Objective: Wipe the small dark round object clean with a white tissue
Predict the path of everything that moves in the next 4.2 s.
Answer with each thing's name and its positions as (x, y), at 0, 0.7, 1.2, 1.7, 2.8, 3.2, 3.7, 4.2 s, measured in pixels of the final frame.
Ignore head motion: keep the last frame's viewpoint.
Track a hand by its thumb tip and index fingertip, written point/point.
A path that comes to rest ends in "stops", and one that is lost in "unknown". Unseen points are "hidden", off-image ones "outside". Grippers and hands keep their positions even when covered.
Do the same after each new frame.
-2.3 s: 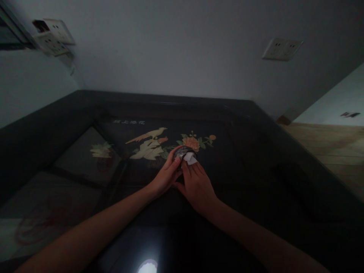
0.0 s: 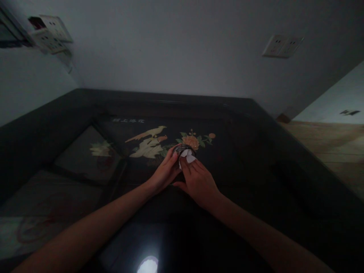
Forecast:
right hand: (172, 182)/(179, 159) (174, 182)/(179, 160) (178, 175)/(180, 160) (176, 173)/(176, 159) (177, 170)/(179, 163) (171, 184)/(182, 159) (173, 185)/(176, 163) (174, 182)/(176, 165)

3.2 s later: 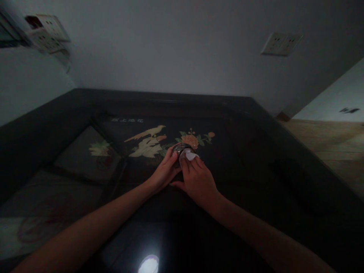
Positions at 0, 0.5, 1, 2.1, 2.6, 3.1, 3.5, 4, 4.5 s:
white tissue: (190, 155) (182, 156) (184, 156) (185, 152) (186, 155) (187, 152) (186, 153) (187, 157) (201, 155)
left hand: (179, 152)/(181, 145) (175, 150)/(182, 149) (176, 150)/(182, 150) (177, 151)/(181, 148) (179, 152)/(181, 145) (178, 151)/(181, 145) (177, 151)/(180, 144) (176, 151)/(180, 144) (169, 146)/(179, 148)
right hand: (170, 183)/(181, 158) (172, 184)/(175, 162) (173, 180)/(176, 164) (173, 178)/(175, 158) (174, 175)/(177, 160) (174, 176)/(177, 157) (176, 177)/(175, 158) (187, 164)/(184, 158) (207, 149)/(205, 146)

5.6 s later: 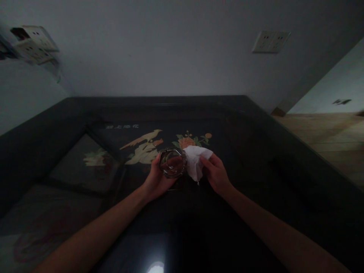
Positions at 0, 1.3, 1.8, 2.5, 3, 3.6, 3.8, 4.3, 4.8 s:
small dark glass ashtray: (173, 163) (177, 165) (182, 173) (190, 168) (192, 165) (189, 167) (188, 167) (190, 170) (188, 174)
white tissue: (197, 162) (192, 167) (178, 158) (168, 157) (177, 153) (182, 163) (181, 163) (181, 169) (179, 169)
left hand: (161, 152)/(177, 158) (167, 152)/(182, 159) (179, 172)/(182, 161) (170, 157)/(163, 142) (178, 161)/(178, 155) (181, 176)/(182, 151) (181, 176)/(181, 149) (176, 162)/(183, 156) (173, 163)/(183, 154)
right hand: (199, 158)/(197, 153) (207, 150)/(207, 149) (196, 160)/(184, 159) (203, 166)/(193, 151) (203, 167)/(194, 156) (195, 172)/(188, 157) (189, 177)/(186, 158) (188, 176)/(185, 159) (180, 190)/(180, 165)

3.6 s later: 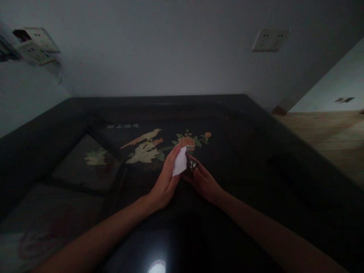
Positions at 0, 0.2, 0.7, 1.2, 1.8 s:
small dark glass ashtray: (188, 165) (187, 165) (188, 168) (187, 172) (183, 175)
white tissue: (180, 161) (180, 161) (179, 167) stops
left hand: (180, 174)/(180, 149) (180, 174)/(180, 147) (175, 160)/(182, 154) (171, 161)/(181, 152) (171, 159)/(184, 157)
right hand: (193, 169)/(187, 156) (188, 175)/(185, 156) (186, 174)/(184, 157) (179, 188)/(179, 163) (179, 190)/(179, 161)

